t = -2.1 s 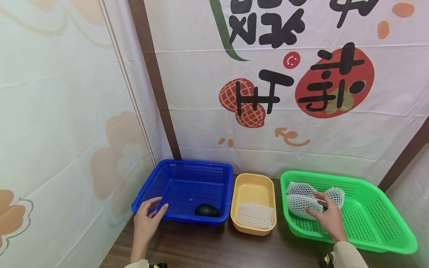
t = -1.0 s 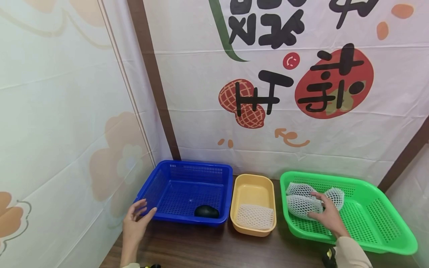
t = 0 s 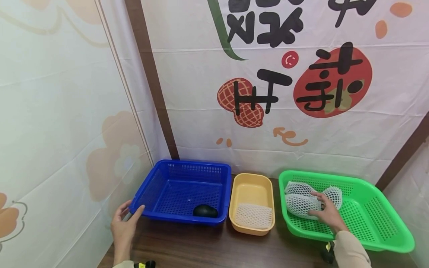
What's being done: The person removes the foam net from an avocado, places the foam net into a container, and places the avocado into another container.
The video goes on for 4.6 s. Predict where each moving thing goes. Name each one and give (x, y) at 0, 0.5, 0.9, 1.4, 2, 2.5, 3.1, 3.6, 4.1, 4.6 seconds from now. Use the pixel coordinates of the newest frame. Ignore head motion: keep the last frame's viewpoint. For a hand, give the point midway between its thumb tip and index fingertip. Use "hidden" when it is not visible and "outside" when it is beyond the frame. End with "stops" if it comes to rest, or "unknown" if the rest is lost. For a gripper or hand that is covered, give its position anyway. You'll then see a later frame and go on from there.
right hand: (301, 202) (302, 201) (301, 202) (299, 203) (298, 205) (296, 207) (291, 199) stops

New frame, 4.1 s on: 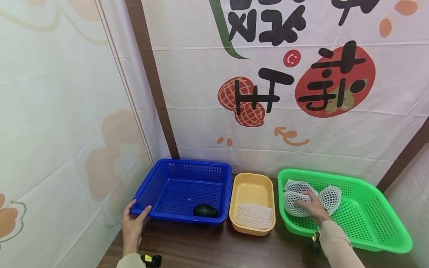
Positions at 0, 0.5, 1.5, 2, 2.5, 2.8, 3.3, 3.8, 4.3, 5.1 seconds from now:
dark green avocado: (298, 204) (298, 204) (298, 204) (300, 204) (307, 204) (311, 204) (315, 206) (320, 208) (319, 209) (315, 213)
white foam net: (298, 204) (298, 204) (298, 204) (300, 204) (307, 204) (311, 204) (315, 206) (320, 208) (319, 209) (315, 213)
right hand: (288, 199) (289, 198) (288, 199) (293, 198) (298, 197) (301, 197) (306, 198) (311, 199) (310, 200) (307, 203)

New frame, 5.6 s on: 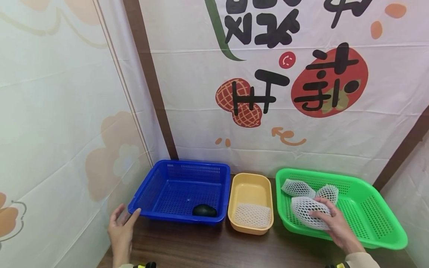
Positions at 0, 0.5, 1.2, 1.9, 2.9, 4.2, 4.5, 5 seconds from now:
dark green avocado: (310, 213) (309, 215) (304, 215) (301, 218) (294, 221) (285, 224) stops
white foam net: (310, 213) (309, 215) (304, 215) (301, 218) (294, 221) (285, 224) stops
left hand: (123, 206) (129, 201) (133, 203) (146, 200) (154, 202) (180, 207) (185, 210) (192, 213)
right hand: (302, 204) (301, 206) (297, 208) (295, 211) (287, 213) (278, 216) stops

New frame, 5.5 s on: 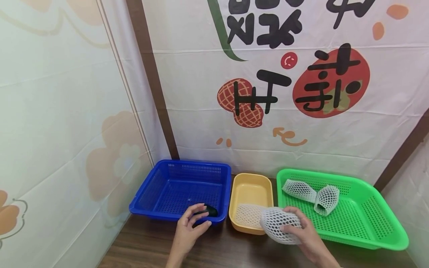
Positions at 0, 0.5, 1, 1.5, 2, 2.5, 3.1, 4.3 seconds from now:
dark green avocado: (280, 226) (275, 227) (270, 230) (265, 233) (260, 236) (257, 238) (253, 240) (244, 239)
white foam net: (280, 226) (275, 227) (270, 230) (265, 233) (260, 236) (257, 238) (253, 240) (249, 242)
left hand: (199, 213) (206, 216) (209, 219) (214, 225) (216, 228) (220, 231) (224, 232) (231, 235)
right hand: (273, 218) (268, 221) (263, 223) (257, 227) (253, 229) (250, 231) (246, 233) (242, 236)

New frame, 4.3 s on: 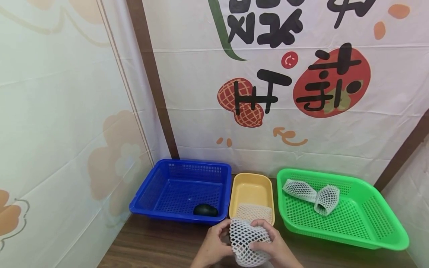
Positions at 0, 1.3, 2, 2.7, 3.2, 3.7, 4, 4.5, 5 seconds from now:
dark green avocado: (244, 239) (227, 224) (213, 217) (195, 206) (188, 202) (183, 201) (183, 200) (186, 201) (170, 178)
white foam net: (249, 242) (247, 230) (255, 215) (258, 208) (255, 208) (251, 209) stops
left hand: (231, 235) (215, 225) (203, 216) (185, 206) (177, 202) (175, 200) (175, 200) (174, 200) (171, 200)
right hand: (242, 235) (251, 228) (259, 211) (263, 205) (258, 204) (252, 204) stops

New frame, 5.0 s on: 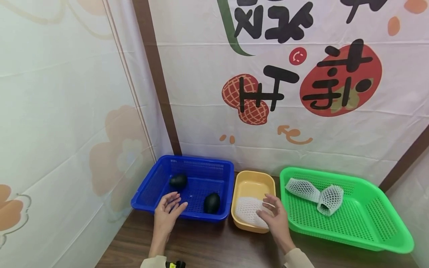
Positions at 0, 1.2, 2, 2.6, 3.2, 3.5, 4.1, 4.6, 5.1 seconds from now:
left hand: (173, 197) (149, 201) (147, 202) (141, 203) (135, 205) (132, 204) stops
right hand: (252, 202) (245, 198) (263, 184) (280, 181) (296, 178) (302, 179) (310, 180) (318, 182) (322, 186)

